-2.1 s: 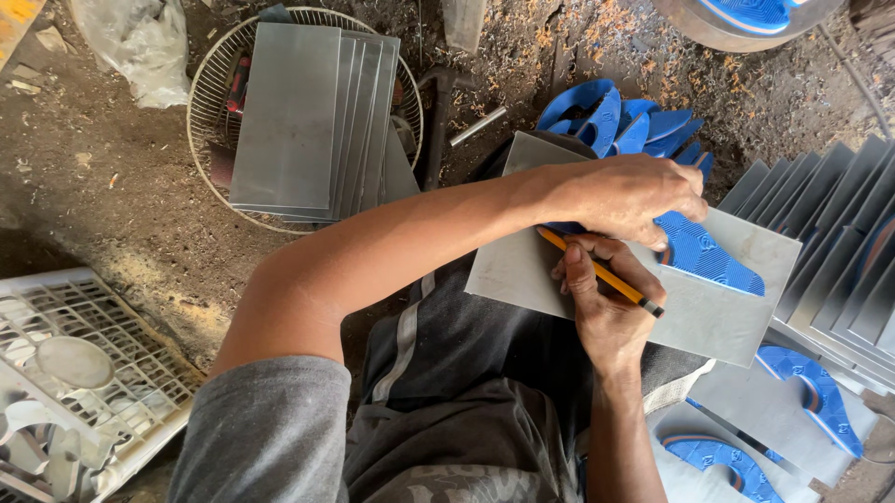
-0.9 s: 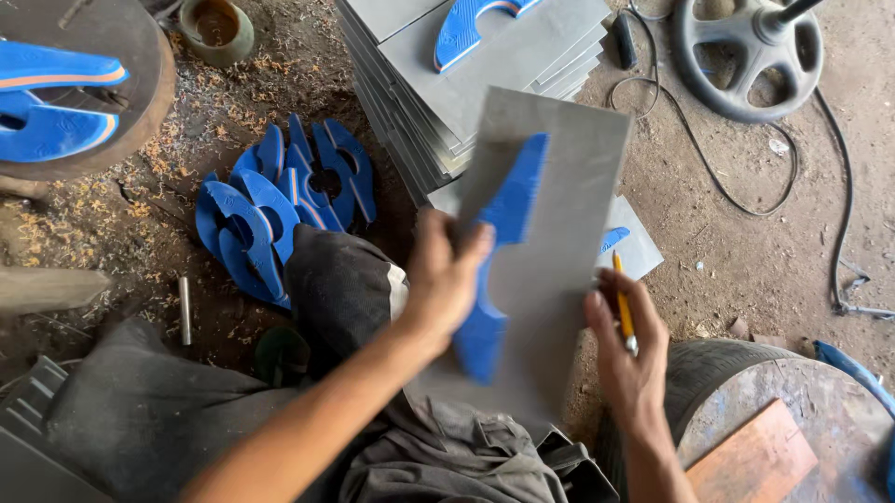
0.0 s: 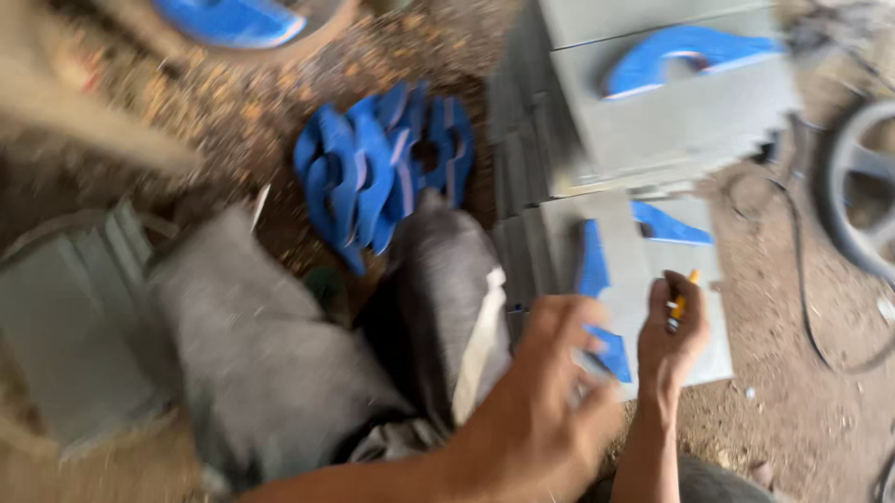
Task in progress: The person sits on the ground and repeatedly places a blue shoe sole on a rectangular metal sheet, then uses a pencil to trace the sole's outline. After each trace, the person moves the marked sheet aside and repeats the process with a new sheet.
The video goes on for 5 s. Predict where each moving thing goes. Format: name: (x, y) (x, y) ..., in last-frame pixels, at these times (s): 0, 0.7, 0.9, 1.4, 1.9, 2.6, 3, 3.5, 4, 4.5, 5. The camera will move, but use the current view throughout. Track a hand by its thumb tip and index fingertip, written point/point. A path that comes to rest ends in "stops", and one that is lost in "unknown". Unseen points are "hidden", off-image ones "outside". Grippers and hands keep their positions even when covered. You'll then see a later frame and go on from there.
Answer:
yellow pencil: (682, 300) (492, 186) (412, 81) outside (450, 169) (474, 254) (552, 197) (550, 205) (557, 205) (568, 219) (639, 237)
rectangular metal sheet: (70, 342) (70, 342) (96, 332) (62, 351) (260, 285) (408, 240) (409, 235) (400, 234) (402, 238) (394, 246) (371, 279)
blue curved sole piece: (231, 17) (231, 17) (231, 17) outside (287, 15) (389, 201) (385, 206) (373, 205) (375, 208) (371, 211) (358, 226)
left hand: (602, 384)/(601, 360) (150, 263)/(139, 260) (93, 333)/(31, 368) (3, 395)/(10, 388) (185, 256)/(189, 249) (415, 218)/(416, 173) (401, 222)/(403, 179) (392, 223)/(398, 177) (394, 228)/(398, 183) (393, 233)/(398, 185) (368, 248)/(374, 203)
right hand: (658, 285)/(665, 275) (454, 168)/(454, 156) (383, 95)/(381, 72) (296, 35)/outside (366, 181)/(411, 131) (490, 239)/(483, 233) (542, 186)/(534, 167) (532, 205)/(525, 189) (536, 203)/(529, 191) (550, 205)/(543, 193) (629, 208)/(618, 216)

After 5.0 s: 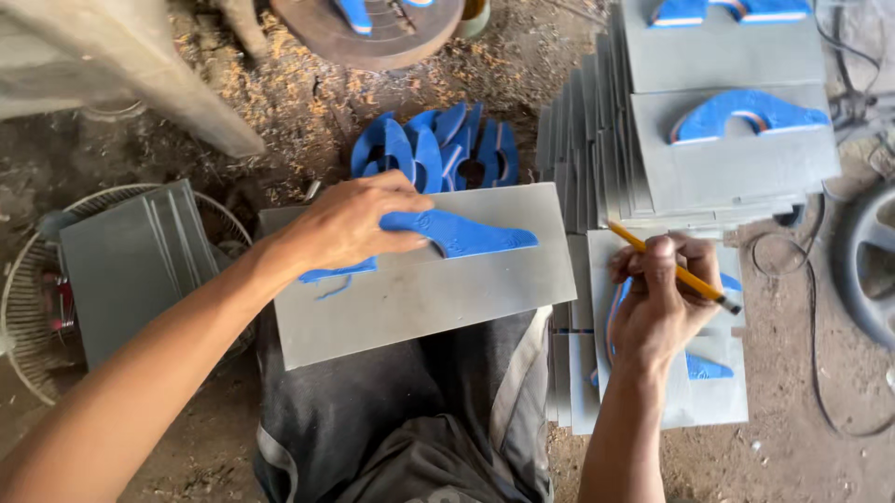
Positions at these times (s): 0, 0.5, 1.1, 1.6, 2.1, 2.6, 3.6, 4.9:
yellow pencil: (674, 270) (648, 267) (589, 264) (581, 266) (580, 266) (517, 280) (497, 280) (430, 282)
rectangular metal sheet: (420, 275) (423, 275) (419, 273) (417, 275) (416, 275) (421, 271) (427, 264) (437, 256)
blue curved sole piece: (417, 225) (420, 225) (417, 226) (417, 228) (415, 228) (411, 225) (419, 221) (434, 217)
left hand: (420, 248)/(430, 208) (421, 246)/(428, 207) (417, 247)/(424, 212) (415, 251)/(423, 215) (414, 252)/(421, 215) (415, 248)/(420, 209) (423, 244)/(432, 205) (439, 241)/(445, 198)
right hand: (668, 242)/(655, 249) (637, 245)/(622, 244) (553, 248)/(546, 249) (540, 253)/(536, 251) (540, 256)/(538, 253) (485, 269)/(484, 268) (457, 269)/(455, 269) (393, 277)/(395, 273)

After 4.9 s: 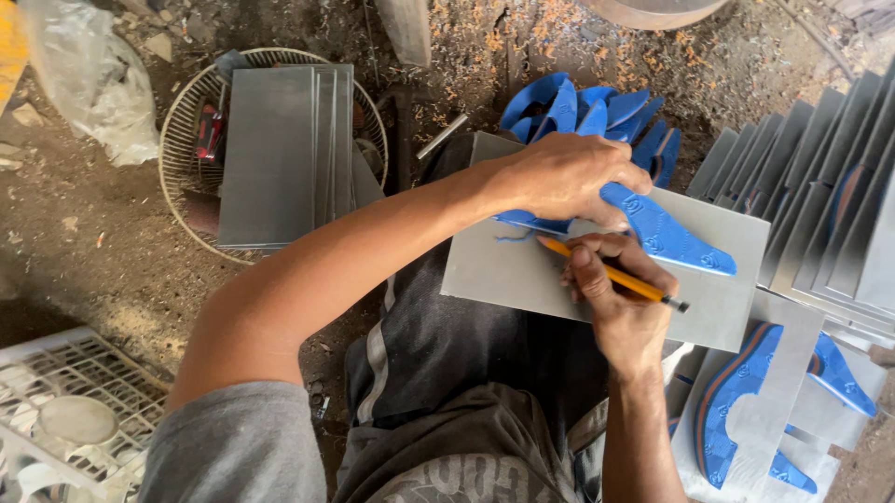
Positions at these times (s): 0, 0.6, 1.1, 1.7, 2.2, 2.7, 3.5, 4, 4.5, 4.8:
yellow pencil: (611, 272) (572, 260) (570, 259) (738, 472) outside (869, 488) (782, 314) (691, 133) outside (764, 39)
rectangular metal sheet: (604, 245) (604, 242) (605, 242) (704, 310) (835, 471) (781, 429) (812, 428) (844, 426) stops
blue curved sole piece: (622, 204) (599, 200) (603, 200) outside outside (818, 451) (847, 458) outside stops
rectangular metal sheet: (268, 156) (268, 156) (268, 156) (268, 156) (268, 156) (268, 156) (268, 156) (284, 162) (261, 157) (319, 176)
left hand: (618, 231)/(643, 190) (618, 228)/(646, 190) (621, 228)/(648, 187) (695, 246)/(664, 214) (840, 486)/(812, 437) (631, 492)/(654, 488) (540, 261)/(543, 254) (266, 168)/(239, 169) (208, 173)/(208, 165) (225, 173)/(227, 163)
right hand: (575, 251)/(572, 247) (538, 240)/(535, 234) (537, 238)/(535, 236) (721, 442)/(715, 412) outside (862, 461)/(854, 458) (784, 306)/(779, 295) (667, 110)/(669, 104) outside (730, 22)/(732, 18)

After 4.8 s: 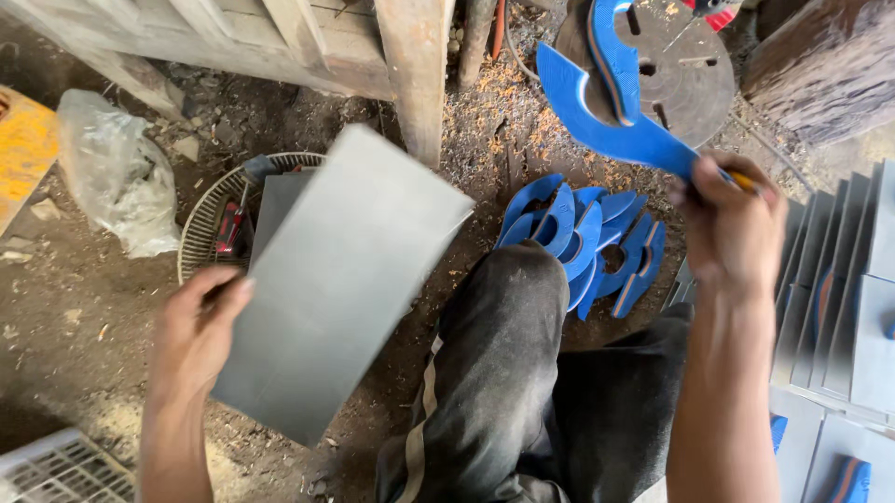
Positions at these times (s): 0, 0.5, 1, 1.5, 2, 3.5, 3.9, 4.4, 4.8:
yellow pencil: (743, 183) (880, 420) (765, 405) (744, 394) (841, 461) (745, 451) (693, 440) (692, 431) (691, 431)
rectangular metal sheet: (336, 284) (610, 361) (637, 371) (619, 365) (618, 385) stops
blue curved sole piece: (615, 137) (713, 327) (649, 335) (628, 327) (617, 330) (604, 329) (613, 328) stops
left hand: (248, 288)/(248, 276) (595, 287)/(578, 281) (640, 358)/(660, 320) (621, 350)/(645, 310) (611, 348)/(625, 311) (603, 351)/(617, 316) (610, 352)/(623, 316) stops
right hand: (712, 167)/(713, 163) (825, 414)/(849, 410) (711, 403)/(737, 395) (688, 392)/(715, 375) (824, 446)/(820, 417) (720, 420)/(710, 413) (675, 415)/(669, 409) (669, 402)/(665, 396) (668, 403)/(663, 396)

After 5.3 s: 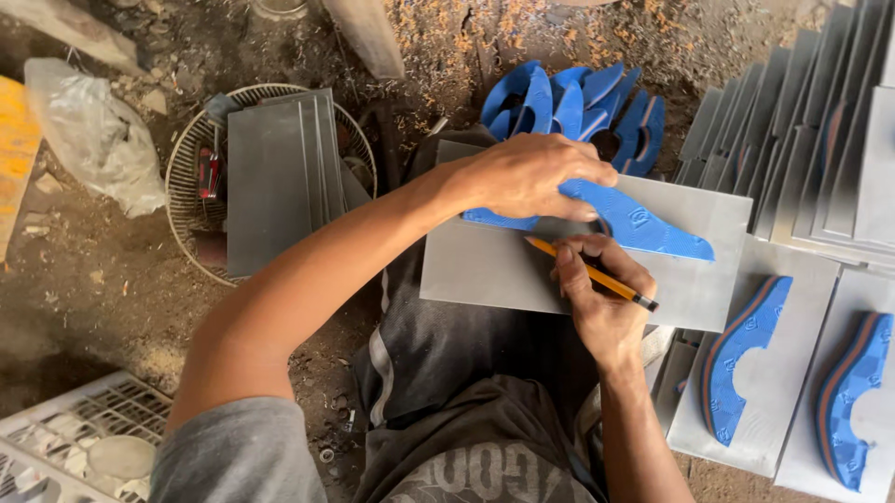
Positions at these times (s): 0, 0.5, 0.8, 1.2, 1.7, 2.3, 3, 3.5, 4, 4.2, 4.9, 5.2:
yellow pencil: (592, 272) (591, 265) (593, 266) (549, 267) (547, 261) (609, 331) (856, 413) (875, 425) (755, 234) (656, 138) outside (724, 6)
rectangular metal sheet: (585, 240) (589, 234) (589, 233) (592, 234) (591, 233) (558, 252) (824, 338) (831, 333) (825, 313) (822, 304) stops
blue curved sole piece: (594, 197) (596, 194) (597, 195) (601, 194) (600, 194) (589, 202) (870, 302) (868, 304) (841, 289) (830, 282) stops
rectangular metal sheet: (268, 189) (268, 189) (268, 189) (268, 189) (268, 189) (268, 189) (268, 189) (268, 189) (268, 189) (296, 185) (274, 191) (324, 181)
left hand: (587, 219)/(609, 182) (594, 222)/(619, 181) (595, 222)/(621, 181) (600, 221)/(626, 180) (599, 221)/(625, 181) (604, 209)/(616, 152) (890, 306)/(872, 280) (854, 316)/(853, 309) (370, 121)/(367, 114) (258, 172)/(229, 170) (224, 183)/(223, 184) (247, 150)/(257, 150)
right hand: (565, 253)/(564, 248) (563, 245)/(561, 242) (565, 245)/(564, 243) (523, 247)/(523, 242) (518, 243)/(518, 238) (598, 325)/(586, 309) (834, 380)/(867, 392) (820, 375)/(872, 404) (689, 175)/(718, 164) (621, 141)/(632, 132) outside outside

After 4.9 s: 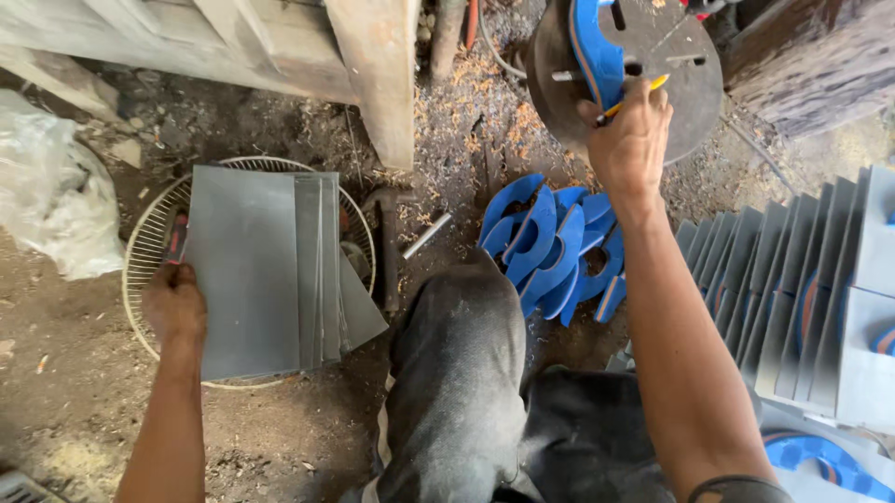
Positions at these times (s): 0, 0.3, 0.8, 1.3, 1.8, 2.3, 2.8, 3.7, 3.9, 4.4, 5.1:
yellow pencil: (632, 98) (747, 218) (826, 468) (748, 451) (699, 393) (699, 392) (774, 448) (708, 464) (699, 452) (695, 445) (655, 438)
rectangular metal sheet: (245, 272) (324, 305) (592, 410) (663, 438) (597, 394) (591, 394) (600, 404) (606, 404) stops
blue curved sole piece: (594, 49) (651, 86) (778, 335) (666, 393) (607, 345) (600, 341) (614, 356) (604, 348) stops
left hand: (186, 261)/(184, 260) (240, 265)/(249, 261) (588, 286)/(584, 276) (626, 392)/(657, 346) (586, 351)/(612, 321) (589, 354)/(609, 316) (582, 355)/(607, 321) (575, 355)/(591, 319) stops
right hand: (604, 102)/(634, 85) (712, 184)/(700, 180) (821, 455)/(778, 425) (718, 432)/(697, 405) (652, 396)/(672, 374) (651, 396)/(675, 373) (790, 452)/(770, 421) (685, 429)/(683, 422) (677, 421)/(673, 416) (671, 415)/(667, 411) (633, 413)/(631, 407)

